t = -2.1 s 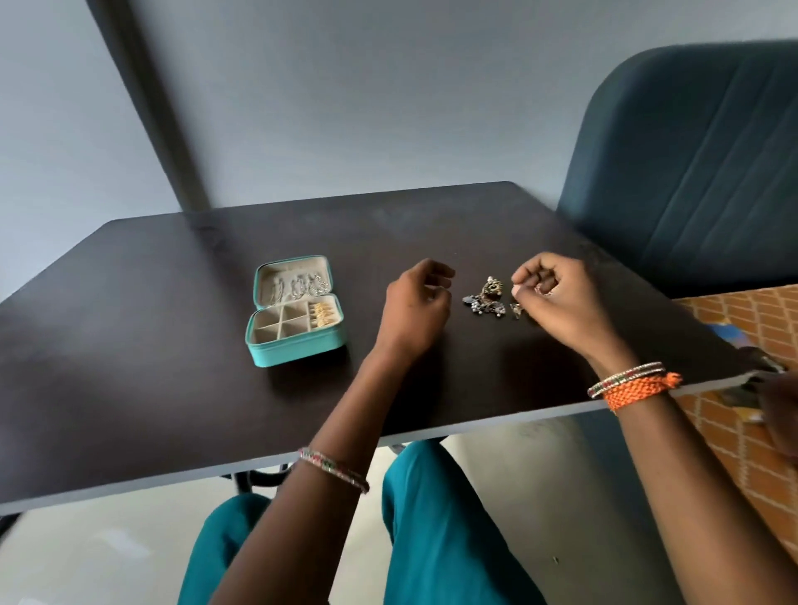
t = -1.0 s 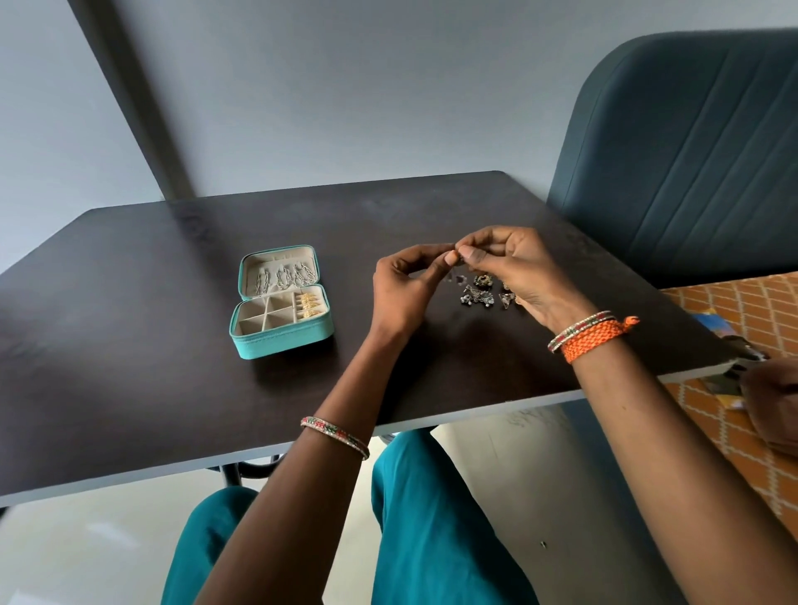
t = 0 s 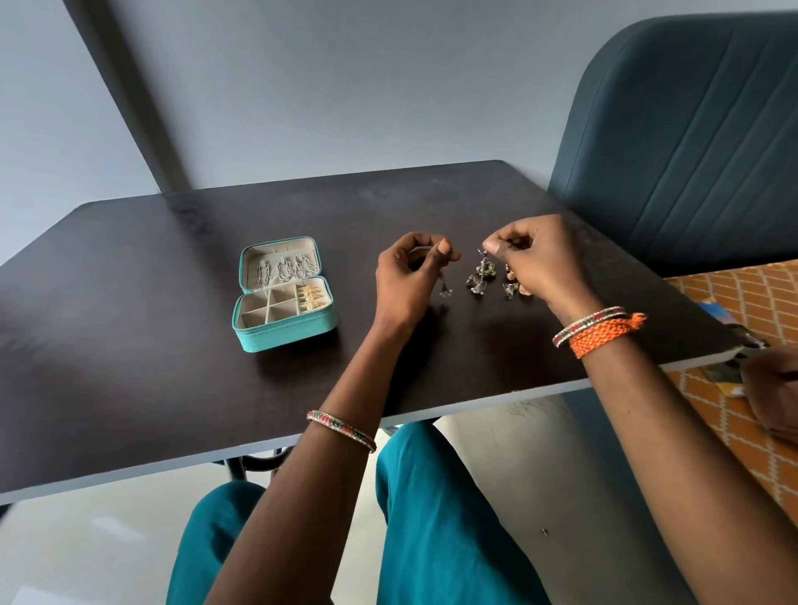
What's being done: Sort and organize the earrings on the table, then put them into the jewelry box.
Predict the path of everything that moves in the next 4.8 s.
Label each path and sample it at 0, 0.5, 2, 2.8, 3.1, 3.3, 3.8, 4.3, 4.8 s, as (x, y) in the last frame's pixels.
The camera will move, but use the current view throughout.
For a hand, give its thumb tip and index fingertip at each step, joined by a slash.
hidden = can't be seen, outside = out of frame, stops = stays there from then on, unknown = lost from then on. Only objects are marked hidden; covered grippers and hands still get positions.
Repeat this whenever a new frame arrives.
silver dangling earring: (443, 278) (429, 252) (363, 274) (352, 271) (360, 282) (355, 279) (353, 274) (363, 294) (356, 277)
silver dangling earring: (479, 274) (457, 258) (400, 286) (373, 259) (369, 265) (366, 274) (375, 278) (384, 293) (376, 273)
left hand: (446, 242)/(444, 248) (441, 237)/(436, 233) (348, 244)/(353, 246) (359, 239)/(359, 241) (354, 254)/(357, 252) (356, 259)/(359, 259) (351, 253)/(353, 259) (358, 270)/(360, 278) (355, 255)/(349, 263)
right hand: (482, 244)/(481, 251) (450, 230)/(445, 227) (397, 262)/(397, 256) (372, 239)/(362, 228) (370, 240)/(365, 232) (366, 247)/(361, 243) (378, 246)/(373, 249) (378, 262)/(376, 265) (369, 254)/(370, 255)

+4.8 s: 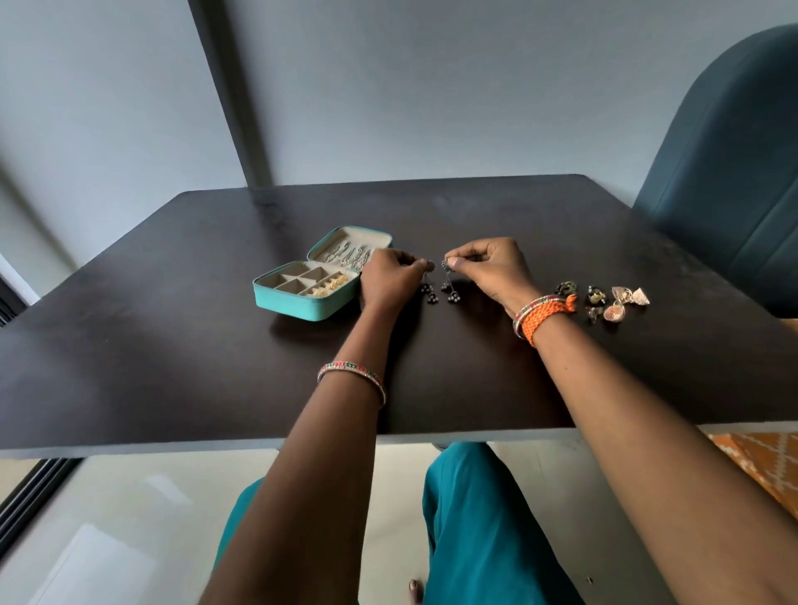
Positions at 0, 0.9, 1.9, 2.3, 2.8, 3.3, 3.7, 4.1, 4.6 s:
triangular earring: hidden hidden (552, 304) (555, 296) (543, 298) (541, 303) (545, 293) (496, 310) (390, 352)
triangular earring: (594, 314) (594, 314) (594, 314) (594, 314) (594, 314) (587, 314) (572, 294) (516, 310) (407, 352)
left hand: (429, 261)/(422, 269) (413, 250)/(416, 247) (527, 276)/(529, 287) (545, 286)/(548, 279) (542, 285)/(549, 283) (544, 287)/(549, 285) (544, 277)/(549, 274) (486, 298)/(491, 289) (396, 336)/(395, 331)
right hand: (444, 262)/(445, 263) (472, 236)/(467, 235) (552, 285)/(548, 285) (543, 285)/(551, 287) (631, 268)/(626, 272) (591, 299)/(594, 307) (562, 280)/(574, 284) (511, 304)/(507, 291) (399, 342)/(399, 334)

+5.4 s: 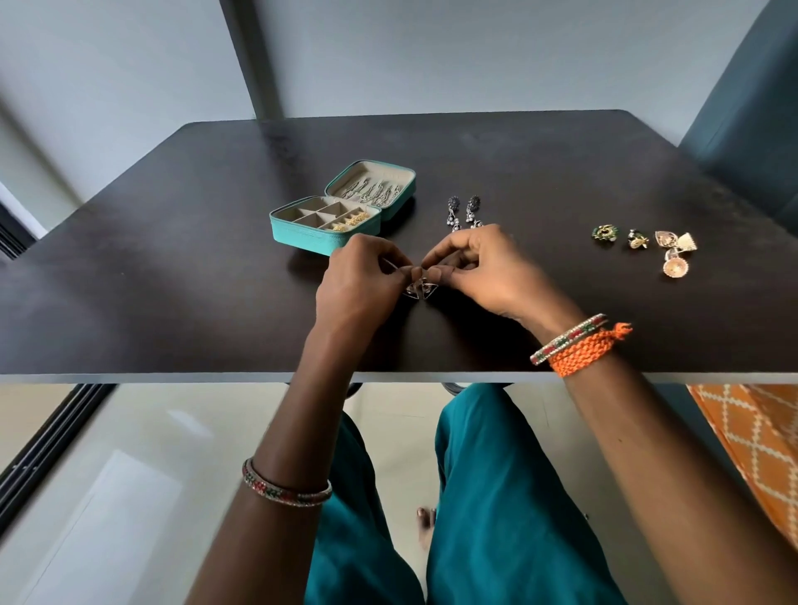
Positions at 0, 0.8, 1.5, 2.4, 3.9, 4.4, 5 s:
green and gold pearl earring: (605, 233) (605, 233) (608, 224) (587, 223) (541, 257) (544, 262) (554, 277)
green and gold pearl earring: (637, 240) (637, 240) (636, 227) (602, 224) (577, 273) (575, 271) (584, 288)
left hand: (423, 265)/(413, 267) (616, 208)/(624, 217) (609, 218)/(596, 224) (579, 223)/(579, 219) (530, 255)/(542, 173) (539, 249)/(539, 247) (546, 272)/(551, 257)
right hand: (423, 272)/(422, 267) (698, 220)/(690, 215) (622, 219)/(635, 218) (600, 208)/(609, 206) (552, 247)/(545, 249) (546, 243)/(545, 238) (568, 268)/(565, 253)

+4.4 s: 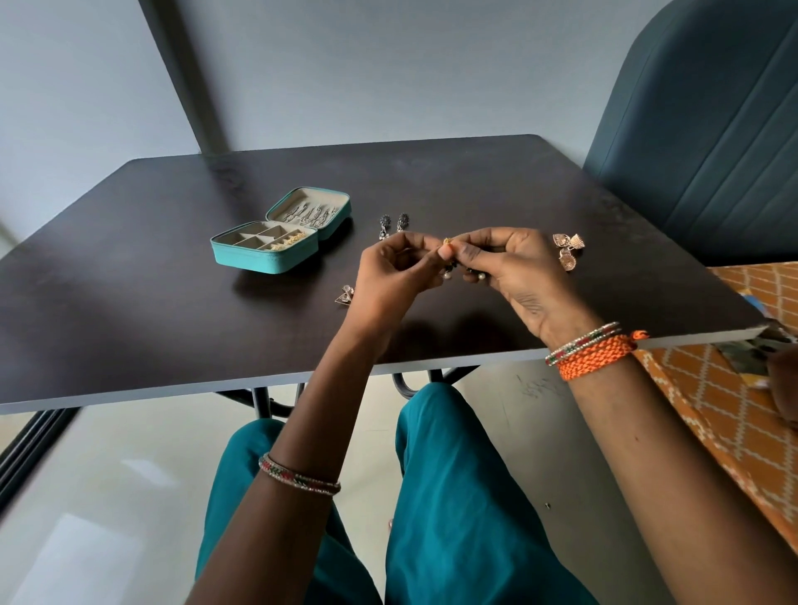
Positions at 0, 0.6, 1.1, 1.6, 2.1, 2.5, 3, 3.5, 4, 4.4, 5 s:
green and gold pearl earring: (446, 262) (456, 274) (457, 301) (454, 292) stops
green and gold pearl earring: (474, 268) (485, 282) (475, 300) (470, 291) (473, 300) stops
rose gold disc earring: (567, 259) (567, 259) (567, 259) (567, 259) (567, 259) (567, 259) (558, 249) (517, 229) (514, 220) (497, 210) (483, 214)
rose gold disc earring: (569, 241) (569, 241) (569, 241) (569, 241) (569, 241) (569, 241) (569, 244) (537, 231) (540, 243) (523, 228) (505, 221)
left hand: (445, 252)/(445, 251) (455, 271)/(456, 258) (451, 294)/(454, 291) (450, 285)/(451, 283) (499, 227)/(512, 231) (574, 229)/(558, 234) (548, 247)/(546, 249) (504, 235)/(522, 225) (517, 219)/(513, 222) (495, 209)/(497, 219) (484, 212)/(482, 220)
right hand: (452, 247)/(449, 243) (474, 267)/(469, 254) (471, 296)/(463, 285) (464, 286)/(454, 275) (588, 230)/(577, 225) (572, 227)/(571, 229) (560, 232)/(558, 237) (548, 228)/(541, 214) (533, 231)/(529, 232) (522, 227)/(516, 216) (505, 215)/(503, 203)

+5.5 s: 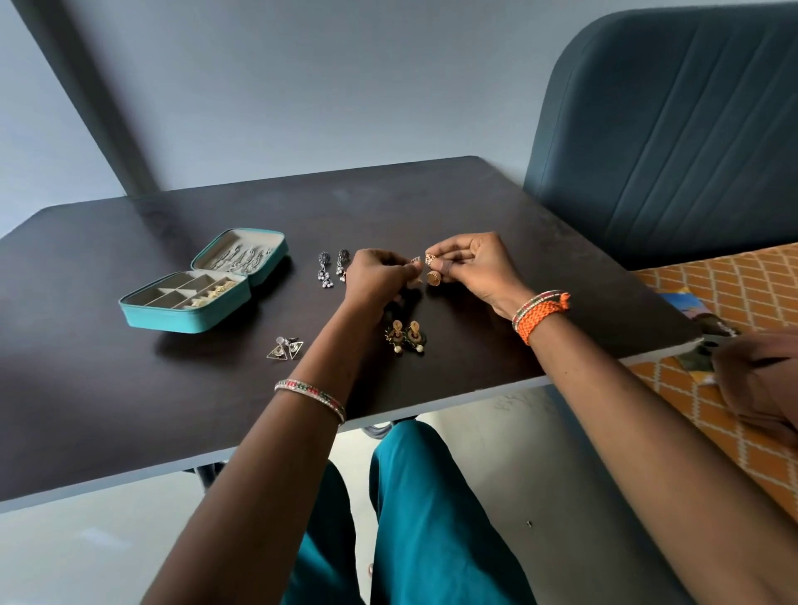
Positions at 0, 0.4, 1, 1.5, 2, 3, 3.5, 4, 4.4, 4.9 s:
silver dangling earring: (325, 269) (325, 269) (325, 269) (325, 273) (298, 223) (287, 208) (303, 203) (298, 199) (298, 197) (199, 230)
silver dangling earring: (343, 264) (343, 264) (343, 264) (341, 268) (338, 229) (308, 208) (332, 209) (326, 202) (326, 201) (296, 206)
left hand: (422, 263)/(413, 270) (420, 265)/(408, 271) (308, 231)/(312, 241) (328, 258)/(322, 258) (305, 213)/(304, 208) (291, 187)/(296, 177) (299, 200)/(308, 190) (298, 198)/(305, 187) (296, 197)/(305, 186) (212, 193)/(213, 191)
right hand: (431, 265)/(428, 255) (430, 267)/(428, 258) (370, 233)/(361, 235) (339, 257)/(337, 255) (340, 212)/(333, 210) (321, 190)/(309, 181) (325, 194)/(311, 183) (346, 206)/(312, 182) (345, 204)/(311, 181) (291, 180)/(277, 181)

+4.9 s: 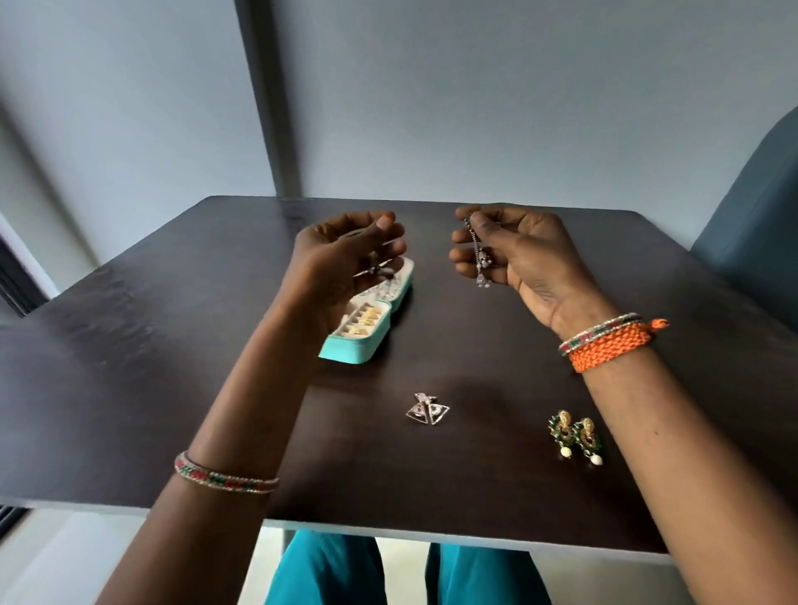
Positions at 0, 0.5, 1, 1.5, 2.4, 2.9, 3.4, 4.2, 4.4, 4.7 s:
silver dangling earring: (378, 263) (293, 303) (292, 335) (292, 339) hidden hidden hidden hidden hidden hidden
silver dangling earring: (480, 254) (339, 271) (331, 311) (315, 303) (286, 334) (296, 338) hidden hidden hidden hidden
left hand: (390, 222)/(392, 221) (313, 264)/(315, 266) (307, 307)/(310, 303) (297, 327)/(298, 317) (290, 328)/(288, 318) (289, 328)/(286, 315) (280, 315)/(291, 301) (412, 384)/(414, 385) (410, 381)/(411, 380) (406, 373)/(413, 382)
right hand: (472, 221)/(457, 219) (339, 243)/(324, 243) (328, 283)/(313, 284) (319, 272)/(305, 269) (290, 311)/(291, 315) (303, 320)/(307, 318) (352, 289)/(362, 284) (440, 394)/(424, 392) (438, 395)/(433, 392) (442, 385)/(434, 386)

